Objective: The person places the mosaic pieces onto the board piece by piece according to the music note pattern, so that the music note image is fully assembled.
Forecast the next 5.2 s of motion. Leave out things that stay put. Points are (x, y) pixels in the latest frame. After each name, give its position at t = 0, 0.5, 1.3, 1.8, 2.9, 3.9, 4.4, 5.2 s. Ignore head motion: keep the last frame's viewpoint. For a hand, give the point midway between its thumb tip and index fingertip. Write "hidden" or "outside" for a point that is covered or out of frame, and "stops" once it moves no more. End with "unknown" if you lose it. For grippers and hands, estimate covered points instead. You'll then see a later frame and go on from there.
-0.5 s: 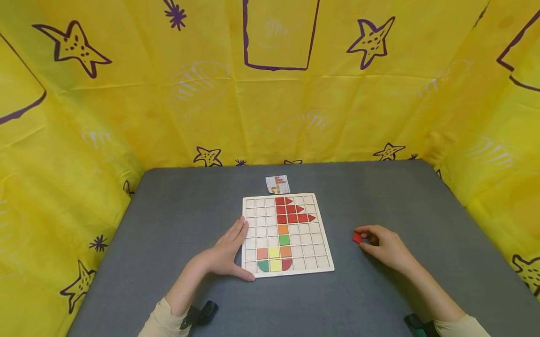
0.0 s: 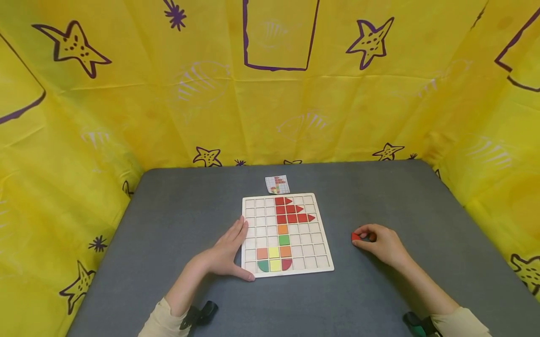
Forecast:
red quarter-circle mosaic piece: (355, 238) (324, 227) (273, 241) stops
red quarter-circle mosaic piece: (367, 229) (367, 229) (367, 229) (367, 229) (366, 229) (355, 231) (353, 231) (295, 226)
right hand: (353, 240) (322, 231) (268, 245) (269, 243) (368, 231) (358, 236) (355, 234) (297, 230)

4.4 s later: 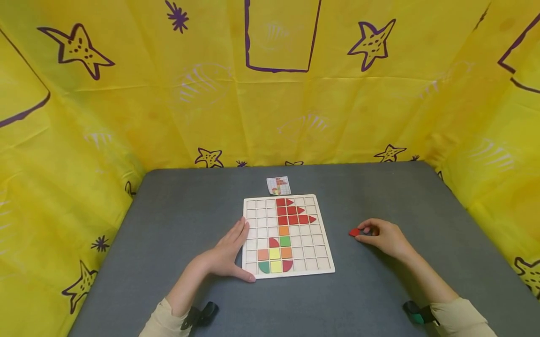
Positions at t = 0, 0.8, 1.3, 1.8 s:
red quarter-circle mosaic piece: (354, 232) (296, 227) (268, 241) (263, 244)
right hand: (356, 235) (298, 232) (266, 244) (262, 245)

